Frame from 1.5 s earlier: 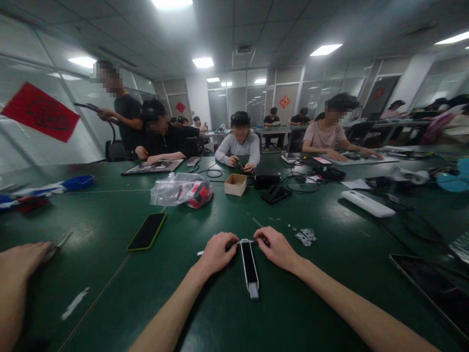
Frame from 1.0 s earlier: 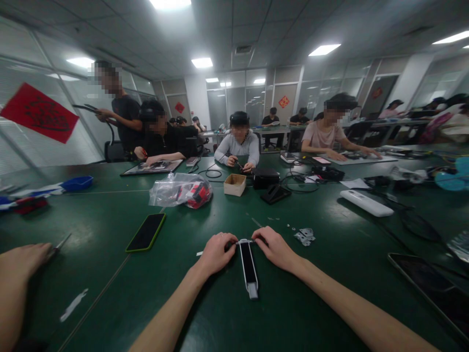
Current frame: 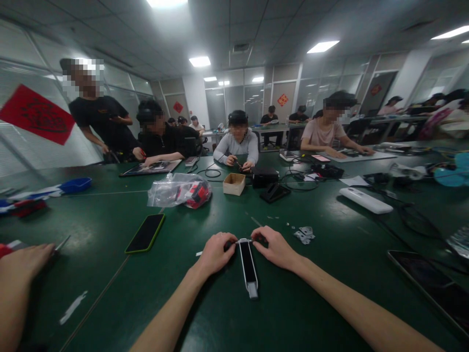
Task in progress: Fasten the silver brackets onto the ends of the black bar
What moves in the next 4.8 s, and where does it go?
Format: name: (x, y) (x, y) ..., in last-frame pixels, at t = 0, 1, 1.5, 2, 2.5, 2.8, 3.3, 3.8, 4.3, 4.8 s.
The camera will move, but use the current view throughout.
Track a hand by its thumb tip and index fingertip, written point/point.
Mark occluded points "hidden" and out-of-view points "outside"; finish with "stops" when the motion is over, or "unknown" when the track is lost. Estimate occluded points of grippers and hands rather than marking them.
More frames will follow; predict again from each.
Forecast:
right hand: (255, 243)/(252, 239) (253, 243)/(250, 239) (254, 243)/(250, 241) (253, 244)/(250, 240) (277, 223)/(271, 221) (282, 227)/(277, 228) (282, 235)/(276, 235) (282, 244)/(283, 247) (259, 242)/(259, 243) (254, 242)/(250, 239)

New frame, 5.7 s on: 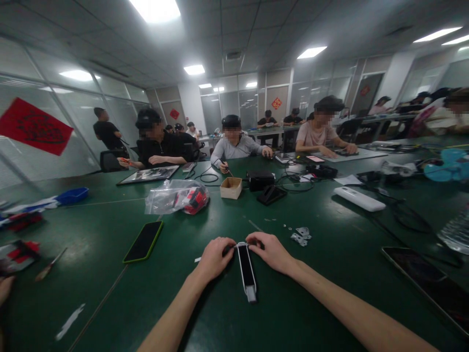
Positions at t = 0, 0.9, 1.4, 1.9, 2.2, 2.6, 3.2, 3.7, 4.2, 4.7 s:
silver metal bracket: (299, 239) hidden hidden (238, 246) (225, 242) (225, 248) (227, 247) (227, 248) stops
left hand: (233, 250)/(237, 247) (231, 252)/(236, 246) (225, 246)/(231, 239) (238, 246)/(240, 241) (225, 238)/(228, 236) (225, 241)/(226, 240) (226, 241)/(226, 243) (227, 240)/(226, 243) (230, 244)/(230, 247) (232, 251)/(233, 248)
right hand: (250, 247)/(245, 242) (294, 241)/(291, 238) (262, 239)/(254, 236) (243, 261)/(235, 261) (253, 239)/(249, 237) (254, 243)/(252, 245) (254, 244)/(252, 247) (253, 244)/(252, 247) (253, 245)/(252, 248) (260, 239)/(259, 238)

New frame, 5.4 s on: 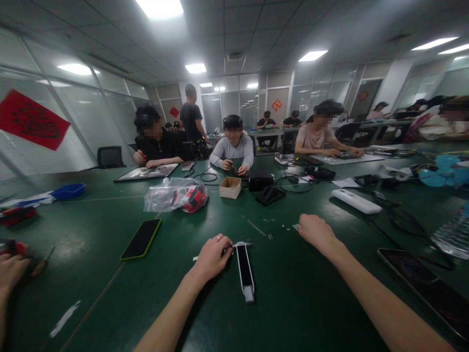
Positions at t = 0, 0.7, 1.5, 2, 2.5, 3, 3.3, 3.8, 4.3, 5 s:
silver metal bracket: (297, 228) (256, 245) stops
right hand: (300, 224)/(299, 225) (255, 243)/(250, 245) (255, 246)/(249, 243) (252, 250)/(247, 244) (249, 249)/(244, 243) (267, 232)/(261, 227) (285, 228)/(282, 224) (279, 232)/(276, 227) (268, 238)/(266, 239) (256, 246)/(250, 244)

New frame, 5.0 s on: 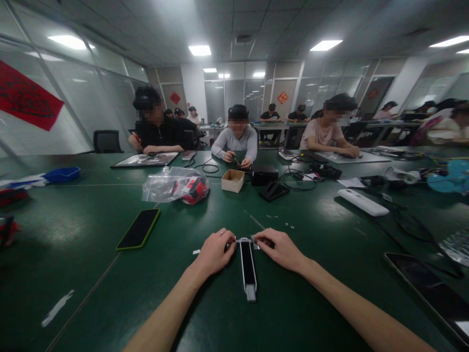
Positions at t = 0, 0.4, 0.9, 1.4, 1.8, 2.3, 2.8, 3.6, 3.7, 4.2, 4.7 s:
left hand: (233, 242)/(236, 242) (234, 243)/(236, 243) (234, 243)/(236, 243) (233, 242)/(236, 241) (233, 242)/(235, 239) (249, 248)/(249, 246) (250, 248)/(250, 243) (233, 241)/(234, 239) (233, 242)/(234, 240) (235, 244)/(236, 241) (235, 247)/(237, 242)
right hand: (259, 242)/(253, 240) (259, 242)/(254, 240) (257, 243)/(251, 239) (280, 227)/(275, 223) (274, 233)/(273, 235) (253, 245)/(251, 247) (252, 245)/(250, 246) (263, 235)/(257, 234) (263, 236)/(258, 236) (259, 240)/(256, 242) (258, 243)/(255, 243)

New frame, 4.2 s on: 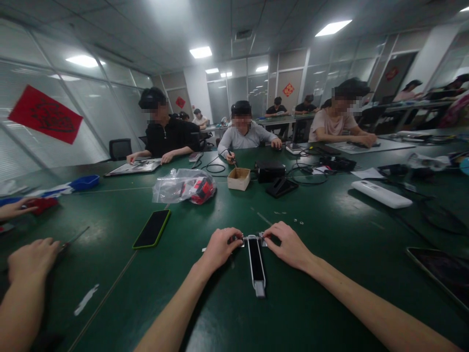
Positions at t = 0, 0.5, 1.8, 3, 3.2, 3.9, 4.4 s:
right hand: (266, 238)/(263, 240) (265, 241)/(262, 241) (286, 222)/(282, 218) (265, 241)/(262, 240) stops

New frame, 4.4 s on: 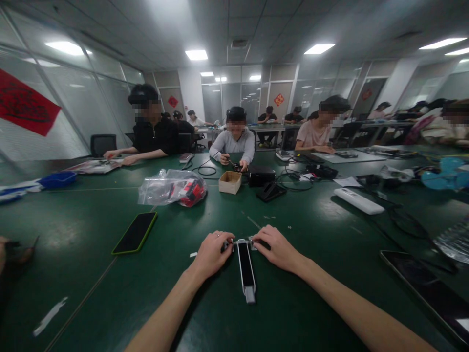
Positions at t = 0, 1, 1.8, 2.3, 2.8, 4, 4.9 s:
left hand: (231, 246)/(235, 241) (231, 246)/(235, 241) (231, 246)/(235, 242) (230, 245)/(235, 240) (228, 243)/(233, 237) (244, 252)/(247, 251) (230, 247)/(233, 245)
right hand: (256, 244)/(252, 243) (260, 240)/(253, 240) (262, 241)/(254, 242) (281, 225)/(275, 218) (282, 229)/(281, 229) (245, 254)/(246, 255) (257, 242)/(256, 245)

